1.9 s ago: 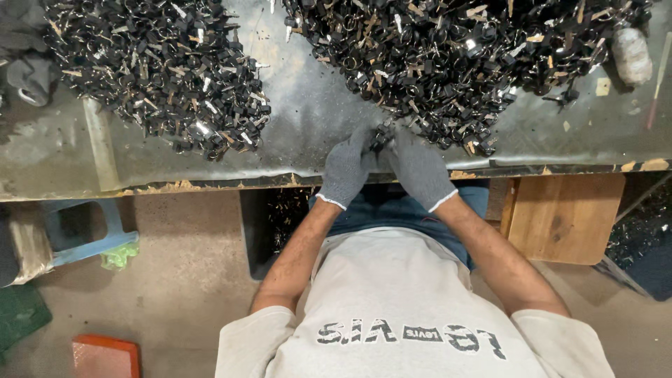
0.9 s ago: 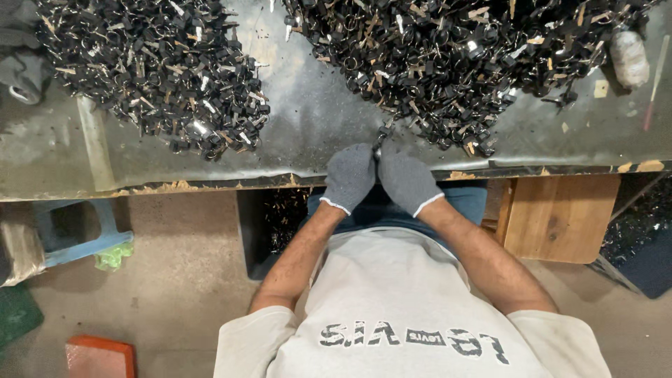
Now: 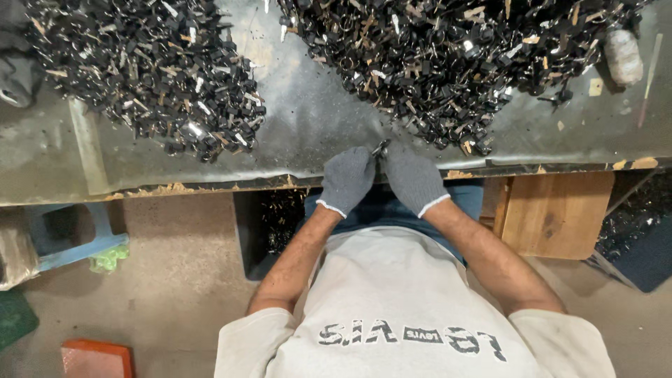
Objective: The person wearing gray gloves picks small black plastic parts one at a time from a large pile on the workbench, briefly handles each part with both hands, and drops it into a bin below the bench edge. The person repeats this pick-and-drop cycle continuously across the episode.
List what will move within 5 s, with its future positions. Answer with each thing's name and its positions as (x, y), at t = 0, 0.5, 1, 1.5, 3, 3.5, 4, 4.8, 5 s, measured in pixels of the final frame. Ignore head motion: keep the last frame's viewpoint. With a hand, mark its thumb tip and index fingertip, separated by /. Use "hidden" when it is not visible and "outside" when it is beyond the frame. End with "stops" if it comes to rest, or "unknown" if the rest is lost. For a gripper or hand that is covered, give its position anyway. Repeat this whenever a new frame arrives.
left hand: (371, 159)/(366, 160) (362, 142)/(376, 116) (369, 146)/(367, 137) (372, 151)/(373, 144) (368, 154)/(366, 145) (367, 155)/(369, 148) (368, 155)/(371, 147) (365, 152)/(373, 136) (367, 152)/(375, 134)
right hand: (390, 158)/(396, 139) (372, 183)/(370, 161) (386, 156)/(395, 141) (388, 154)/(391, 148) (376, 163)/(383, 131) (381, 158)/(389, 151) (382, 158)/(384, 128) (380, 174)/(383, 156) (378, 160)/(384, 136)

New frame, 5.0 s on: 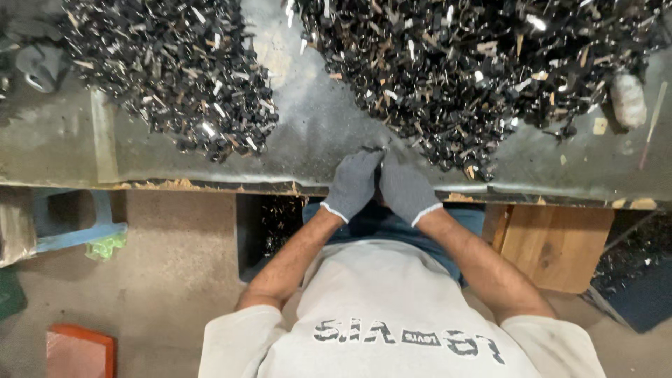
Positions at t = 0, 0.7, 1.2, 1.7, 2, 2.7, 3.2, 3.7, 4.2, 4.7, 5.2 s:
black-headed keys on a ring: hidden (376, 151) (386, 165) (381, 154) (379, 154) hidden hidden hidden hidden hidden hidden
black-headed keys on a ring: hidden hidden hidden hidden hidden (383, 159) (352, 147) hidden hidden hidden hidden
left hand: (373, 168)/(383, 152) (372, 173)/(384, 157) (376, 174)/(369, 172) (375, 177)/(370, 175) (374, 175)/(371, 173) (373, 164)/(369, 152) (346, 152)/(344, 139) (382, 137)/(381, 128) (379, 158)/(371, 155) (379, 151)/(383, 129) (378, 166)/(373, 153)
right hand: (384, 177)/(391, 155) (396, 174)/(397, 147) (394, 186)/(396, 175) (381, 184)/(385, 169) (386, 174)/(390, 148) (399, 182)/(413, 152) (384, 170)/(392, 140) (395, 184)/(391, 152) (402, 202)/(409, 184) (399, 196)/(407, 181) (392, 187)/(399, 160)

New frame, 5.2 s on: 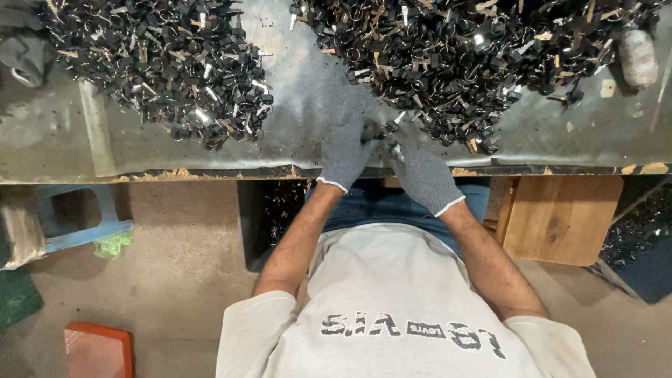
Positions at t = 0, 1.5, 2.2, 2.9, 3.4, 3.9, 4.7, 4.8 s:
left hand: (376, 141)/(370, 127) (366, 144)/(369, 123) (370, 149)/(365, 148) (369, 136)/(367, 121) (375, 151)/(368, 149) (376, 149)/(372, 147) (375, 145)/(369, 132) (376, 146)/(372, 135)
right hand: (391, 161)/(398, 133) (389, 149)/(395, 128) (383, 153)/(386, 131) (385, 149)/(392, 120) (398, 159)/(398, 145) (380, 164)/(385, 150) (398, 160)/(409, 147) (389, 158)/(401, 141)

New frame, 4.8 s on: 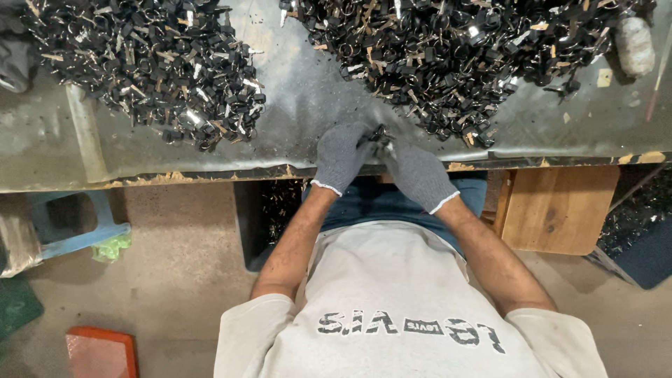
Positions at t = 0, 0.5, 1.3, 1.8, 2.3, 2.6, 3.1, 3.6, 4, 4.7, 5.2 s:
black-headed keys on a ring: hidden hidden hidden hidden (380, 124) (378, 127) (384, 134) (386, 139) hidden hidden hidden
black-headed keys on a ring: hidden hidden hidden hidden hidden hidden hidden hidden hidden (391, 118) (375, 126)
left hand: (372, 144)/(367, 133) (370, 137)/(369, 135) (367, 144)/(371, 134) (370, 144)/(372, 138) (366, 145)/(371, 124) (368, 149)/(368, 132) (372, 154)/(367, 153) (374, 150)/(369, 150) (390, 111)/(382, 100) (377, 128)/(385, 98) (372, 137)/(366, 125)
right hand: (386, 155)/(397, 138) (394, 142)/(397, 130) (383, 146)/(392, 126) (383, 169)/(395, 138) (389, 164)/(389, 137) (379, 145)/(387, 132) (394, 155)/(399, 143) (390, 152)/(395, 147) (391, 164)/(398, 148) (392, 163)/(400, 137) (385, 162)/(394, 147)

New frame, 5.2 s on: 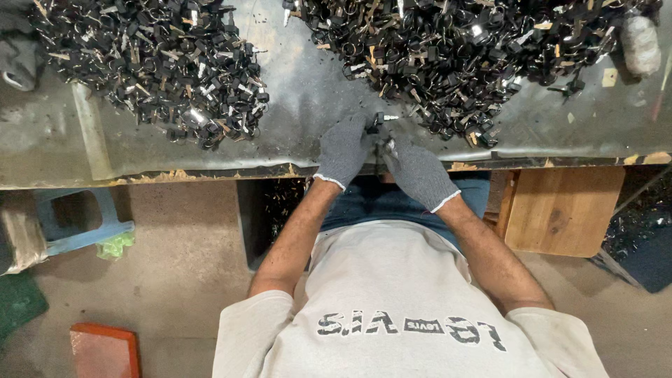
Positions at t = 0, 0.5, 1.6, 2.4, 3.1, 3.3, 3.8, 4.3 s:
left hand: (373, 135)/(368, 124) (369, 137)/(369, 117) (375, 138)/(374, 131) (367, 142)/(377, 130) (368, 147)/(363, 149) (369, 148)/(367, 147) (367, 145)/(363, 147) (368, 133)/(367, 121)
right hand: (386, 161)/(396, 146) (383, 147)/(395, 137) (392, 142)/(396, 130) (385, 146)/(388, 130) (389, 153)/(393, 145) (377, 157)/(383, 147) (387, 151)/(390, 121) (395, 151)/(405, 116)

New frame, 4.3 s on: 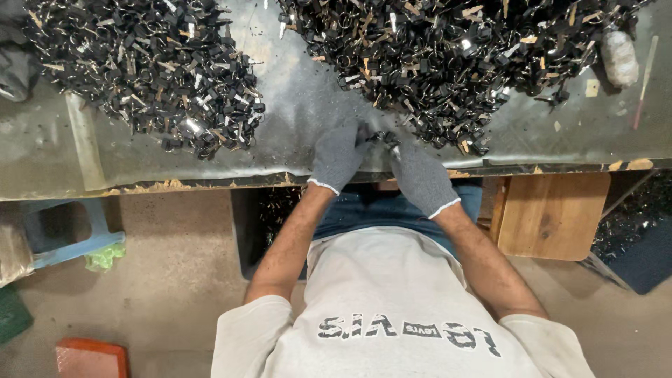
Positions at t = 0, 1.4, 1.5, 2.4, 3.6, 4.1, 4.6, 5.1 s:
left hand: (363, 142)/(362, 130) (366, 153)/(370, 144) (363, 151)/(369, 135) (367, 156)/(365, 152) (378, 129)/(378, 118) (363, 140)/(365, 124) (363, 149)/(355, 127) (358, 149)/(364, 142)
right hand: (391, 159)/(400, 125) (386, 154)/(390, 134) (388, 151)/(387, 127) (376, 174)/(389, 132) (383, 162)/(391, 129) (395, 144)/(405, 136) (382, 159)/(384, 125) (375, 154)/(376, 128)

